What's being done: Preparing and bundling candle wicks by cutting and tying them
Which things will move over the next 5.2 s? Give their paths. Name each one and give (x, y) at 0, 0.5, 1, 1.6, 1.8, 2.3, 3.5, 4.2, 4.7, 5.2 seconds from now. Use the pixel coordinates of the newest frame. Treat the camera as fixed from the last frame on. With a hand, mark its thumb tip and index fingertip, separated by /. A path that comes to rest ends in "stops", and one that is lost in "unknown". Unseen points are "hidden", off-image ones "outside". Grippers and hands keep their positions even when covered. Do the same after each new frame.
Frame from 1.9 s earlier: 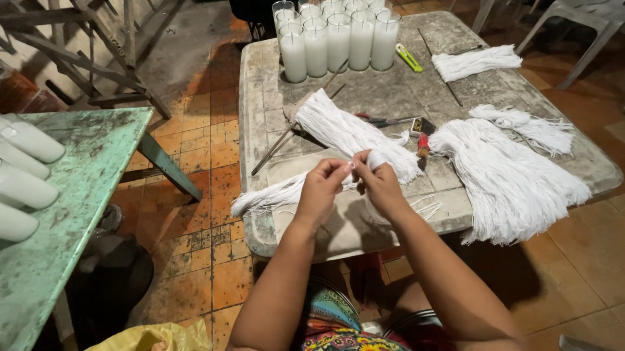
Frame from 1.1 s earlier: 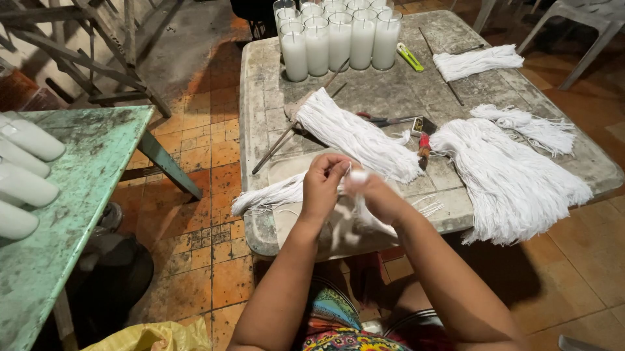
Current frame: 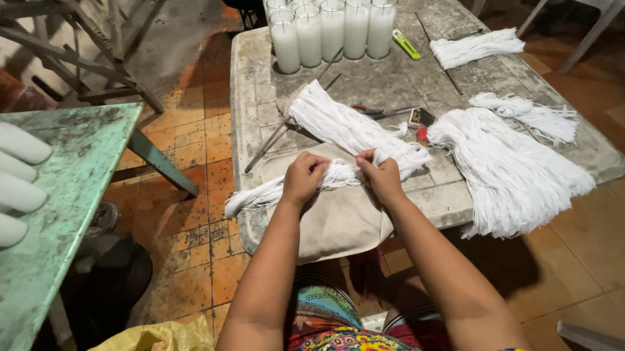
long looped bundle of white wicks: (381, 161) (376, 164) (367, 164) (368, 165) (373, 163) (467, 126) (422, 198) (424, 197) (425, 198) (447, 166)
left hand: (329, 166)/(329, 162) (337, 172)/(334, 172) (330, 163)/(329, 166) (323, 158)/(324, 163) (321, 157)/(321, 162) (324, 162)/(322, 165) (284, 213)/(283, 212) (291, 217)/(289, 215) (289, 219)/(285, 217) (272, 189)/(267, 190)
right hand: (356, 163)/(357, 159) (351, 165)/(351, 165) (343, 170)/(343, 166) (343, 169)/(343, 166) (349, 163)/(348, 164) (528, 48)/(521, 58) (426, 171)/(428, 175) (432, 162)/(433, 164) (429, 165)/(431, 165) (439, 114)/(448, 96)

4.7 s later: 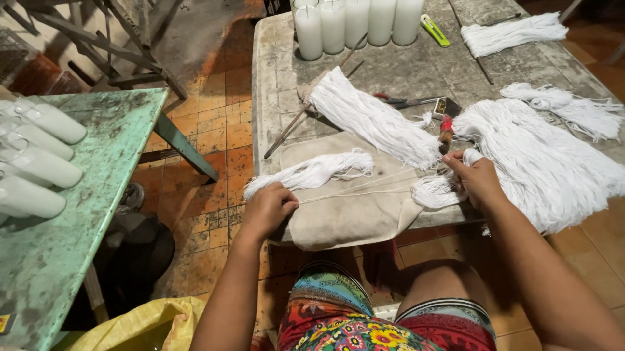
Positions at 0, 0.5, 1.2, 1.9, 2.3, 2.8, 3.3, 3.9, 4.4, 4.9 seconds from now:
long looped bundle of white wicks: (439, 190) (464, 157) (422, 177) (375, 172) (416, 178) (417, 177) (419, 177) (416, 178) (553, 131) (586, 184)
left hand: (298, 206)/(294, 204) (282, 176)/(278, 176) (366, 145)/(364, 143) (371, 150)/(370, 144) (359, 140)/(354, 141) (361, 140)/(362, 140) (361, 143)/(361, 140) (362, 141)/(363, 138) (358, 139)/(358, 134) (349, 143)/(347, 142)
right hand: (445, 157)/(447, 157) (458, 102)/(469, 83) (369, 140)/(388, 112) (361, 153)/(354, 146) (366, 140)/(365, 142) (363, 140)/(364, 141) (380, 132)/(376, 137) (352, 151)/(353, 144) (542, 129)/(551, 106) (464, 128)/(464, 109)

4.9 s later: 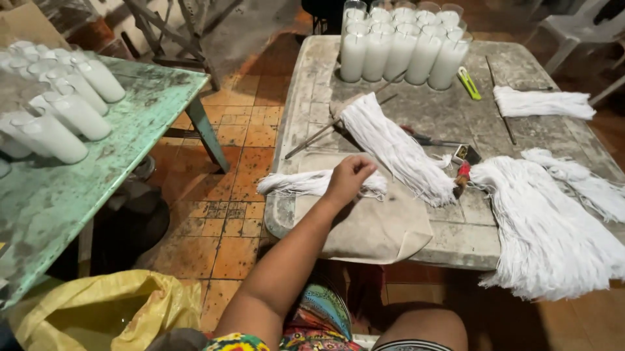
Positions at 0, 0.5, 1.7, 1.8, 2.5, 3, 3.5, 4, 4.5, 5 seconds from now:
long looped bundle of white wicks: (600, 256) outside (482, 168) (433, 166) (449, 217) (446, 225) (442, 228) (443, 228) stops
left hand: (374, 167)/(372, 166) (370, 178)/(364, 177) (386, 164)/(388, 153) (408, 173)/(415, 151) (413, 242)/(402, 230) (429, 211)/(406, 173) (319, 208)/(318, 205) (331, 215)/(329, 211) (315, 197)/(313, 201) (316, 205)/(313, 205)
right hand: (494, 178)/(497, 161) (482, 168)/(482, 153) (462, 170)/(456, 168) (416, 176)/(416, 178) (436, 169)/(438, 168) (412, 198)/(411, 192) (453, 202)/(456, 201) (460, 200)/(459, 208) (474, 195)/(479, 212) (474, 193)/(477, 211)

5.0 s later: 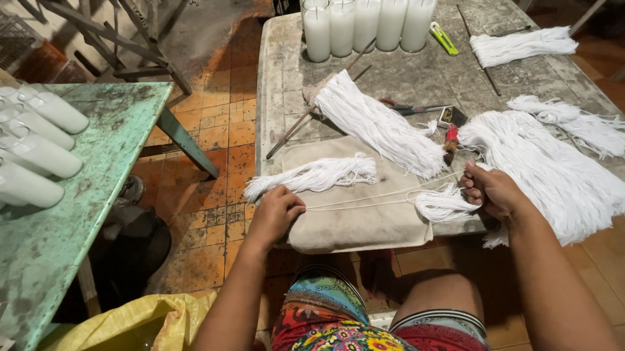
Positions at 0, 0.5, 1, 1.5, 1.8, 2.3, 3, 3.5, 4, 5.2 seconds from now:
long looped bundle of white wicks: (444, 204) (470, 186) (451, 189) (393, 198) (449, 192) (451, 194) (396, 197) (507, 158) (450, 200) (449, 172)
left hand: (304, 208)/(301, 208) (289, 175)/(287, 178) (382, 152)/(381, 142) (395, 171)/(394, 163) (380, 151)/(376, 145) (392, 155)/(388, 151) (391, 162)/(391, 157) (335, 162)/(337, 159) (341, 169)/(341, 168) (369, 143)/(371, 141)
right hand: (466, 162)/(472, 180) (498, 126)/(501, 125) (381, 151)/(384, 144) (377, 166)/(375, 167) (386, 152)/(387, 153) (393, 157)/(395, 152) (374, 202)/(375, 194) (606, 79)/outside (380, 160)/(377, 151) (437, 131)/(432, 131)

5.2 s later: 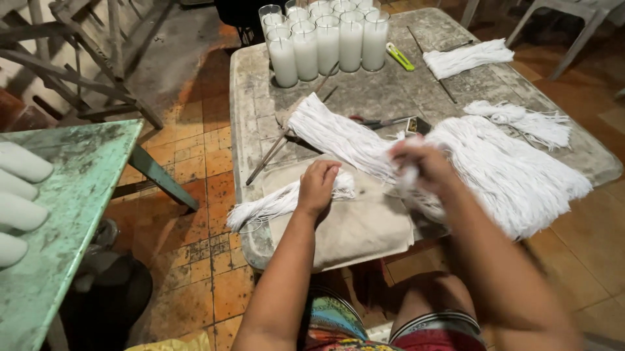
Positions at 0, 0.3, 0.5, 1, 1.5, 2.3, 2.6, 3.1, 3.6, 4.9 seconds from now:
long looped bundle of white wicks: (415, 185) (521, 144) (523, 166) (403, 215) (427, 223) (429, 225) (428, 226) (459, 217) (378, 189) (383, 195)
left hand: (337, 166)/(340, 163) (334, 171)/(339, 168) (348, 182)/(350, 183) (350, 186)/(353, 190) (273, 231)/(274, 228) (290, 232)/(287, 229) (295, 235)/(290, 233) (283, 225)/(279, 224) (350, 198)/(350, 189) (347, 195)/(343, 191)
right hand: (398, 148)/(394, 149) (557, 47)/(561, 59) (487, 109)/(491, 123) (386, 165)/(393, 174) (436, 170)/(440, 177) (438, 168)/(433, 175) (437, 168)/(432, 174) (456, 152)/(461, 155) (347, 195)/(347, 188) (347, 197)/(350, 193)

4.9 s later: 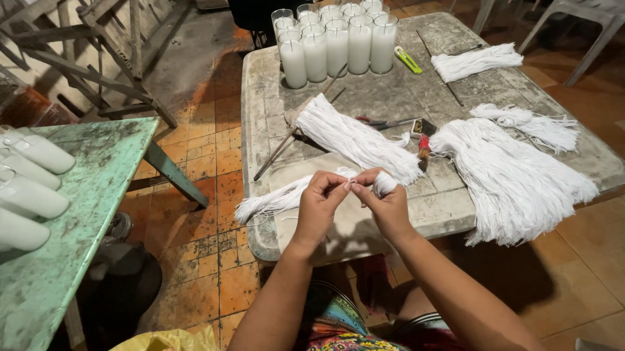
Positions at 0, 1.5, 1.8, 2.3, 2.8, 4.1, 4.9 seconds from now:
long looped bundle of white wicks: (385, 185) (431, 187) (432, 188) (433, 191) (432, 191) (434, 205) (425, 217)
left hand: (350, 184)/(347, 181) (344, 171)/(341, 172) (340, 167)/(339, 169) (341, 166)/(339, 168) (339, 166)/(336, 169) (353, 154)/(367, 152) (305, 221)/(301, 225)
right hand: (350, 187)/(353, 183) (366, 138)/(366, 139) (359, 164)/(357, 159) (354, 168)/(353, 164) (357, 164)/(356, 164) (385, 171)/(381, 161) (429, 181)/(436, 190)

